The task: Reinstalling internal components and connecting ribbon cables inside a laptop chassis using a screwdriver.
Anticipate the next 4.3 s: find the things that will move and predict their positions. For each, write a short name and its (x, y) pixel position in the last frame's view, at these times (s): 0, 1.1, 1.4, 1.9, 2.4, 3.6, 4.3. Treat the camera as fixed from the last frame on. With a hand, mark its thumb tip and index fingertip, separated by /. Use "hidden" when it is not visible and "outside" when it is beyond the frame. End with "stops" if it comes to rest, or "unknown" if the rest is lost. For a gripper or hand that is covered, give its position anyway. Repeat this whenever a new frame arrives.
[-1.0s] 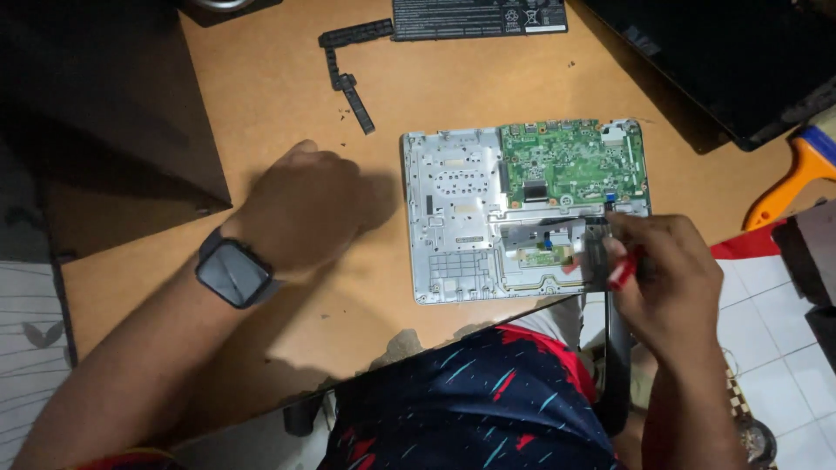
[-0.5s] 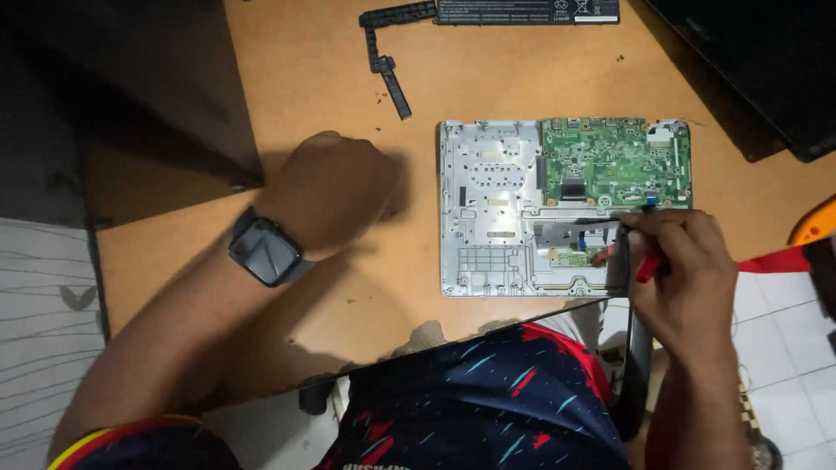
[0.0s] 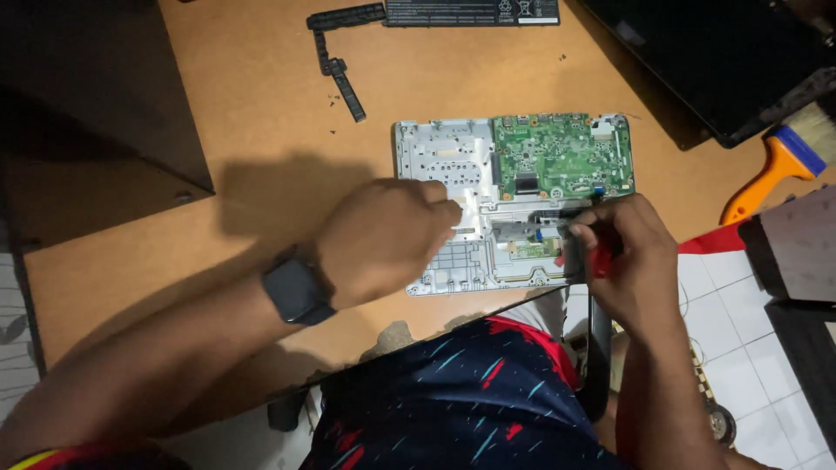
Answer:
red-handled screwdriver: (601, 258) (622, 265) (626, 268) (623, 273) (620, 272) (589, 258) (601, 262)
thin grey foil strip: (533, 230) (548, 226) (553, 227) (548, 230) (541, 230) stops
left hand: (449, 225)/(425, 235) (504, 233)/(508, 230) (509, 231)/(509, 236) (504, 256)/(511, 217) (505, 263)/(508, 217) (504, 268)/(509, 223) (509, 243)/(513, 226)
right hand: (579, 222)/(582, 230) (590, 228)/(596, 228) (591, 230)/(598, 232) (588, 233)/(592, 234) (582, 233)/(589, 235) (559, 243)/(573, 218) (578, 222)/(565, 217)

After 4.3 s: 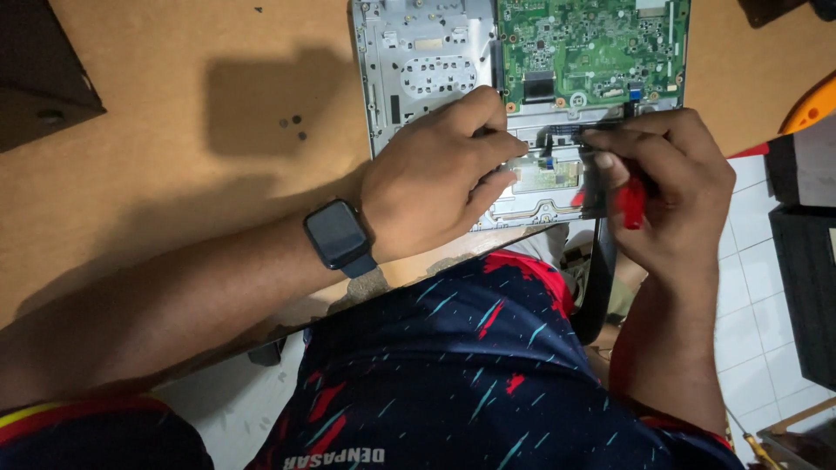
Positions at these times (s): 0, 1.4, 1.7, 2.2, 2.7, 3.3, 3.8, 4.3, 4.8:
red-handled screwdriver: (632, 201) (643, 133) (661, 187) (641, 217) (632, 141) (624, 138) (615, 134) (642, 190) (658, 213)
thin grey foil strip: (551, 155) (557, 161) (558, 166) (561, 159) (565, 156) (556, 155) (555, 154) (563, 176) (561, 174)
left hand: (511, 176)/(518, 151) (467, 186)/(494, 179) (464, 186)/(492, 184) (499, 183)/(501, 178) (502, 194)/(518, 168) (497, 191)/(507, 172) (496, 191)/(502, 172) (482, 187)/(497, 193) (494, 191)/(502, 193)
right hand: (607, 145)/(590, 138) (611, 125)/(575, 85) (613, 162)/(603, 138) (597, 188)/(599, 153) (635, 166)/(639, 144) (626, 161)/(636, 155) (620, 156)/(628, 157) (606, 145)/(600, 131) (631, 177)/(604, 161)

